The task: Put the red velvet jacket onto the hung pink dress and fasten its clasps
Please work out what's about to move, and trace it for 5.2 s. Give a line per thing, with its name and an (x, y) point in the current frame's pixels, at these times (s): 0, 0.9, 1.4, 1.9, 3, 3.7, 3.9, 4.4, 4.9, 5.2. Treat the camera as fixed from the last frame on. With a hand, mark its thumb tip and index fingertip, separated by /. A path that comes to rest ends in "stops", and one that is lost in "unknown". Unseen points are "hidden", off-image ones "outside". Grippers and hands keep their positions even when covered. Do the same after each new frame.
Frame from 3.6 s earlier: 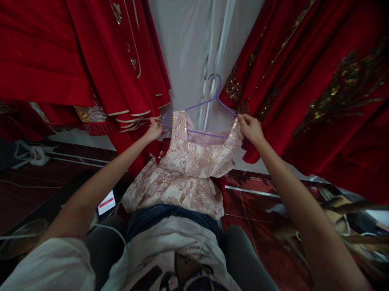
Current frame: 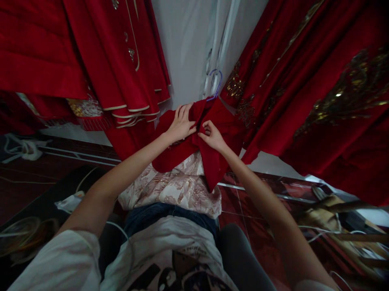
left hand: (197, 128)/(195, 127) (192, 138)/(192, 134) (199, 135)/(199, 135) (202, 136)/(200, 137) (200, 131)/(201, 135) (180, 137)/(178, 136) (179, 134)/(178, 134) (178, 136)/(179, 134) stops
right hand: (200, 133)/(204, 128) (202, 136)/(199, 130) (202, 134)/(201, 129) (204, 133)/(203, 128) (200, 155)/(211, 133) (193, 138)/(199, 132) (183, 140)/(186, 134) (183, 138)/(184, 135) (184, 137)/(183, 135) (184, 135)/(183, 134)

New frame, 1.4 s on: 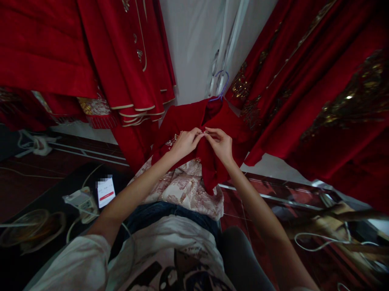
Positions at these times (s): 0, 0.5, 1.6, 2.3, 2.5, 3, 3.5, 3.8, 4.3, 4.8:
left hand: (203, 136)/(204, 135) (206, 136)/(205, 137) (205, 131)/(206, 135) (185, 137)/(182, 136) (183, 133)/(182, 134) (183, 136)/(183, 134) (183, 136)/(184, 134) (184, 138)/(184, 136) (178, 158)/(176, 153) (186, 160)/(187, 157)
right hand: (207, 134)/(205, 129) (209, 134)/(207, 128) (204, 156)/(216, 134) (198, 138)/(204, 133) (187, 140)/(191, 134) (187, 138)/(188, 135) (188, 137)/(188, 135) (188, 135)/(188, 134) (196, 161)/(196, 157) (198, 162)/(203, 157)

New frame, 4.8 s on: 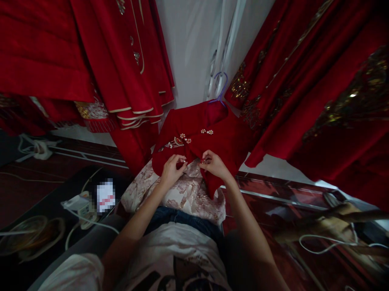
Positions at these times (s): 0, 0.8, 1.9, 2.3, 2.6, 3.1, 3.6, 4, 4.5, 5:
left hand: (185, 162)/(186, 159) (183, 162)/(183, 158) (183, 162)/(183, 158) (184, 162)/(183, 161) (185, 163)/(184, 161) (187, 163)/(184, 162) (186, 150)/(185, 145) (187, 141)/(187, 139) stops
right hand: (197, 164)/(203, 159) (188, 159)/(187, 158) (193, 160)/(192, 157) (193, 161)/(192, 156) (195, 160)/(194, 154) (196, 158)/(195, 153) (198, 157)/(198, 150) (201, 155)/(201, 150) stops

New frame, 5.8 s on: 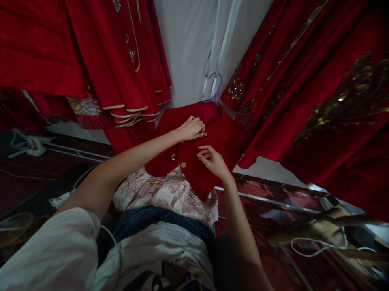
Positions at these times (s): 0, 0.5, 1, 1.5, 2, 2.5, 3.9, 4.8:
pink brocade dress: (171, 190) (171, 190) (171, 190) (183, 171) (184, 171) (180, 175) (186, 177) (187, 174)
red velvet jacket: (194, 145) (196, 145) (200, 120) (203, 124) (155, 147) stops
right hand: (198, 156)/(198, 149) (204, 142)/(208, 134) (218, 127)/(229, 125) (241, 118)/(239, 128) (249, 128)/(247, 129) (227, 143)/(228, 145) (265, 143)/(264, 145) (246, 122)/(245, 125)

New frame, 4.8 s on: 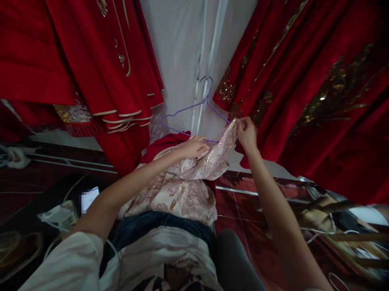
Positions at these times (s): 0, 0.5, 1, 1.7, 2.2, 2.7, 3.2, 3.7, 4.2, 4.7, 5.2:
pink brocade dress: (185, 176) (182, 174) (179, 173) (178, 173) (180, 170) (179, 170) (178, 173) (179, 176) (169, 188) stops
red velvet jacket: (163, 145) (163, 145) (163, 145) (163, 145) hidden hidden (153, 125) (170, 129) (173, 132) (196, 124) (199, 125)
purple clothes hanger: (204, 108) (204, 108) (204, 108) (204, 106) (204, 106) (204, 105) (202, 106) (200, 105) (199, 106) (201, 101) (201, 101)
left hand: (208, 148)/(207, 150) (172, 123)/(171, 125) (154, 122)/(154, 125) (164, 114)/(168, 121) unknown
right hand: (238, 121)/(238, 124) (232, 120)/(231, 123) (232, 119)/(233, 122) (229, 121)/(229, 125) (229, 121)/(229, 125) (229, 120)/(229, 125) (230, 119)/(233, 123) (223, 116)/(226, 125) (209, 114)/(213, 115) (255, 124)/(251, 116) (220, 131)/(219, 126)

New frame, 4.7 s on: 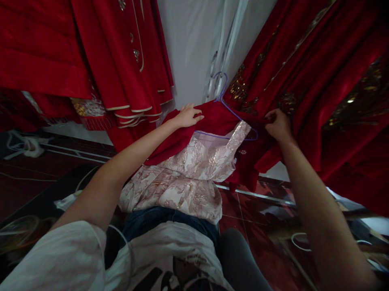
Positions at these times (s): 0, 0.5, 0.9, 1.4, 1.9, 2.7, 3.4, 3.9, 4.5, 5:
red velvet jacket: (207, 123) (211, 124) (209, 143) (204, 145) (202, 146) (203, 146) (204, 147) stops
left hand: (203, 118)/(200, 119) (206, 121)/(203, 121) (198, 128)/(198, 124) (201, 137)/(204, 130) (203, 135)/(203, 132) (204, 135)/(205, 133) (205, 134)/(210, 133) (208, 135)/(207, 134) (210, 137)/(211, 137) (210, 136)/(210, 138)
right hand: (268, 126)/(265, 118) (232, 132)/(231, 126) (207, 132)/(212, 125) (204, 138)/(209, 130) (206, 135)/(209, 132) (207, 134)/(209, 132) (209, 134)/(211, 130) (210, 134)/(212, 130) (212, 134)/(213, 127) (211, 135)/(212, 126)

